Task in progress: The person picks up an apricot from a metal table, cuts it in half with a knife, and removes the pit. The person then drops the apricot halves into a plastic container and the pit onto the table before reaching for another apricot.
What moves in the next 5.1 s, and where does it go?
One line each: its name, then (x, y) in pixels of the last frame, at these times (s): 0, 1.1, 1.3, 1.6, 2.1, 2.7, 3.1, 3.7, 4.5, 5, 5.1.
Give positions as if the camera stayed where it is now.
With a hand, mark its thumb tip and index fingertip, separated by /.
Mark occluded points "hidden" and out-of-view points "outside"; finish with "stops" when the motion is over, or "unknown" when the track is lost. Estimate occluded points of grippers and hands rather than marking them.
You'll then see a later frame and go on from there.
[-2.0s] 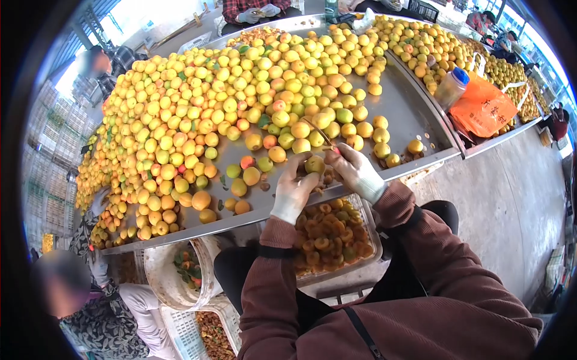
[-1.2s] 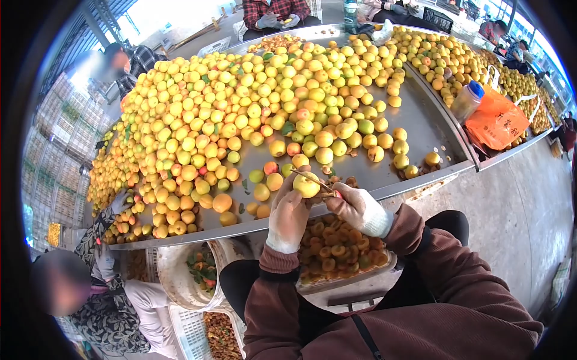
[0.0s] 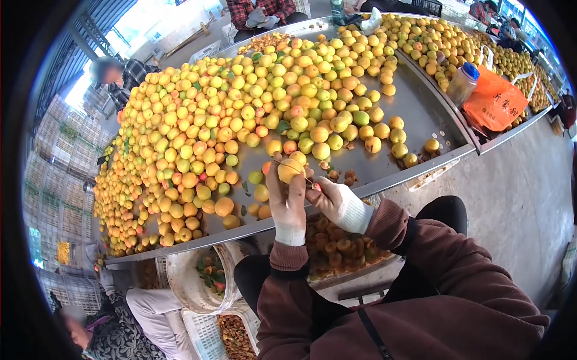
curved knife with red handle: (310, 183) (307, 192) (306, 195) (319, 155) (304, 181) (339, 161) (318, 176) (363, 160) (328, 177) (377, 130) (374, 138)
yellow-green apricot: (290, 171) (294, 182) (280, 182) (289, 187) (304, 195) (323, 204) (323, 209) (345, 211) (327, 191) (316, 179) (310, 178)
left hand: (291, 173)/(292, 161) (273, 180)/(305, 177) (263, 182)/(291, 174) (313, 182)/(315, 173) (297, 187)/(312, 182) (311, 204)/(321, 203) (307, 199)/(320, 188) (326, 187)/(339, 188) (316, 181)/(332, 180) (314, 174)/(313, 172) (317, 174)/(311, 169)
right hand: (307, 193)/(311, 186) (307, 202)/(315, 188) (306, 199)/(317, 188) (314, 168)/(323, 172) (309, 187)/(319, 183) (328, 167)/(326, 175) (316, 187)/(318, 186) (331, 168)/(334, 178) (314, 170)/(314, 168) (369, 134)/(376, 133) (369, 143)/(376, 136)

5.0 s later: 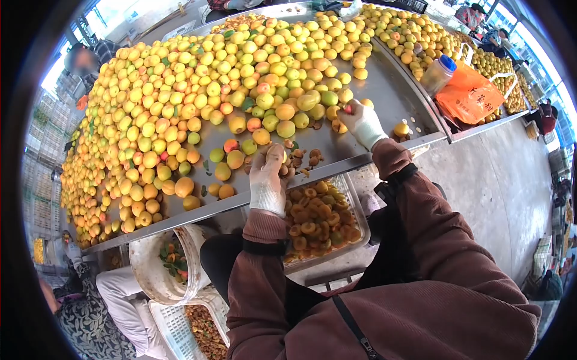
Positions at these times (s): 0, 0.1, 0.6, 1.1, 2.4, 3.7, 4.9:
curved knife with red handle: (346, 109) (343, 117) (332, 124) (351, 120) (303, 143) (311, 147) (285, 162)
yellow-green apricot: (279, 155) (274, 154) (260, 150) (260, 144) hidden hidden hidden
orange apricot with dark blemish: (339, 126) (337, 126) (333, 130) (337, 123) (267, 153) (294, 160) (268, 152)
left hand: (277, 149)/(276, 148) (281, 149)/(274, 145) (272, 146)/(269, 146) (269, 141)/(266, 138) (264, 167)/(269, 138) (294, 171)/(283, 144) (254, 156)/(259, 136)
right hand: (337, 113)/(345, 113) (336, 122)/(345, 116) (330, 133)/(337, 118) (348, 110)/(336, 126) (311, 151)/(297, 162) (314, 155)/(302, 157) (287, 173)/(288, 170)

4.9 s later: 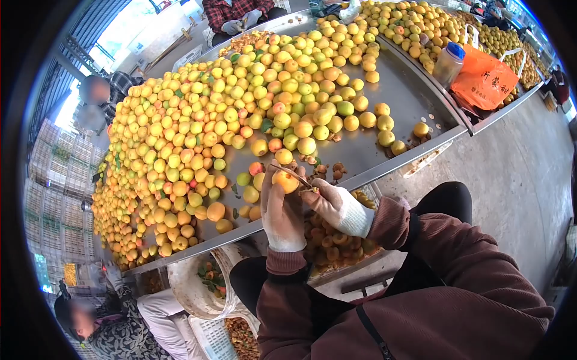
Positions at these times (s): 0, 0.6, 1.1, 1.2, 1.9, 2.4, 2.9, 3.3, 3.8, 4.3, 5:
curved knife with red handle: (306, 184) (309, 181) (307, 188) (305, 184) (305, 187) (293, 192) (306, 155) (300, 179) (310, 160) (320, 149) (327, 152)
orange apricot with dark blemish: (286, 180) (293, 173) (294, 179) (291, 177) (290, 181) (273, 186) (293, 177) (296, 190) (299, 206) (304, 208) (314, 214)
left hand: (274, 184)/(277, 163) (291, 174)/(285, 157) (275, 175)/(301, 169) (277, 175)/(293, 166) (269, 177)/(301, 171) (255, 185)/(266, 170) (291, 183)/(289, 179) (294, 187)/(301, 182) (282, 199)/(301, 195) (281, 195)/(305, 187) (298, 200)/(316, 193)
right hand: (307, 195)/(310, 191) (308, 194)/(312, 182) (307, 198)/(313, 185) (305, 197)/(310, 185) (303, 197)/(312, 186) (297, 203)/(299, 184) (299, 161)/(298, 162) (297, 180)/(302, 182) (304, 182)/(302, 180) (305, 158)/(309, 168) (298, 168)/(304, 176)

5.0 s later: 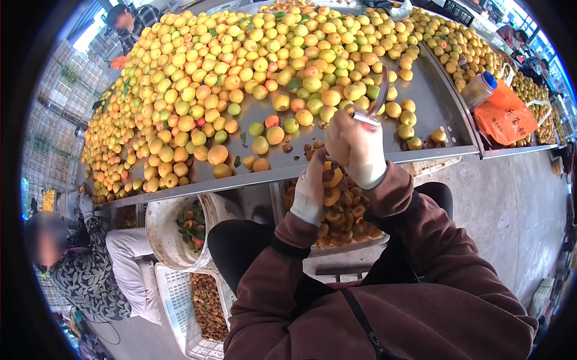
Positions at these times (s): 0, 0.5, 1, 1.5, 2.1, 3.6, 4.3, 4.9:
curved knife with red handle: (371, 114) (371, 107) (361, 117) (315, 179) (354, 117) (335, 134) (327, 143) (325, 146)
orange apricot with dark blemish: (331, 175) (331, 174) (326, 171) (319, 162) hidden hidden hidden hidden
yellow apricot: (260, 145) (260, 145) (260, 145) (260, 145) (259, 142) (314, 145) (299, 134) (301, 134)
left hand: (321, 157)/(337, 156) (319, 152)/(330, 155) (315, 148)/(324, 154) (302, 144)/(320, 143) (290, 136)/(271, 128) (330, 148)/(323, 131) (296, 131)/(306, 116) (319, 131)/(309, 115)
right hand: (337, 121)/(341, 130) (347, 107)/(355, 119) (346, 107)/(355, 125) (324, 177)/(320, 161) (352, 125)/(349, 127) (335, 143)/(331, 145) (325, 156)/(327, 149) (323, 163)/(328, 146)

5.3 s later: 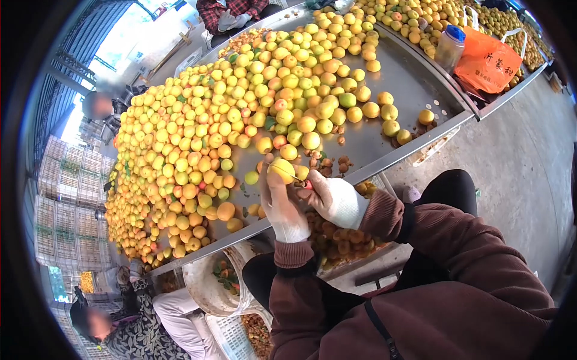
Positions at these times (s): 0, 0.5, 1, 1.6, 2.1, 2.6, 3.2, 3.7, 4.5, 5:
curved knife with red handle: (300, 182) (303, 178) (296, 183) (291, 193) (293, 161) (299, 159) (293, 197) (332, 142) (341, 126) (309, 151)
yellow apricot: (281, 172) (290, 173) (279, 178) (276, 187) hidden hidden hidden (300, 198) (320, 203) (302, 192)
left hand: (270, 175)/(280, 159) (282, 172)/(290, 165) (266, 177)/(286, 168) (268, 184)/(280, 175) (281, 182)/(293, 174) (287, 183)/(290, 181) (296, 189)/(310, 183) (278, 186)/(303, 186) (303, 185)/(317, 182) (284, 179)/(303, 178)
right hand: (305, 192)/(302, 181) (303, 191)/(306, 176) (296, 195)/(301, 182) (298, 203)/(305, 189) (293, 178)/(300, 172) (295, 171)/(294, 169) (298, 197)/(303, 190) (312, 154)/(316, 163) (319, 129)/(334, 145) (291, 159)/(298, 158)

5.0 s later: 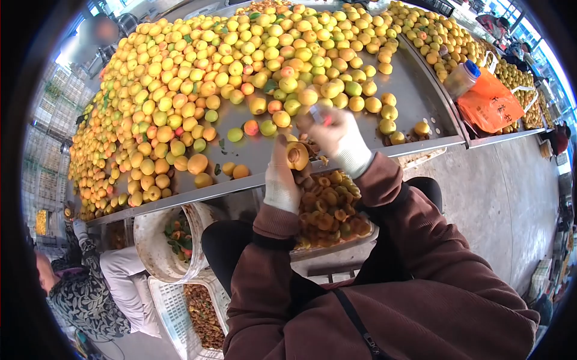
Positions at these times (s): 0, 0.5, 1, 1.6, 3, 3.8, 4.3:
curved knife with red handle: (319, 116) (322, 134) (350, 111) (316, 135) (327, 154) (312, 163) (301, 163)
yellow apricot: (297, 156) (306, 168) hidden hidden hidden hidden hidden
yellow-orange apricot: (290, 139) (290, 139) (291, 141) (297, 137) (311, 145) (272, 155) (249, 158)
left hand: (281, 138)/(300, 143) (290, 157)/(311, 157) (294, 143)/(287, 125) (279, 128)/(307, 122) (319, 156)/(312, 133) (289, 158)/(236, 119) (270, 161)/(214, 125)
right hand: (299, 117)/(304, 120) (318, 138)/(327, 123) (348, 113)/(342, 123) (319, 148)/(313, 146) (324, 163)/(326, 155) (306, 163)/(304, 157) (291, 168)/(292, 159)

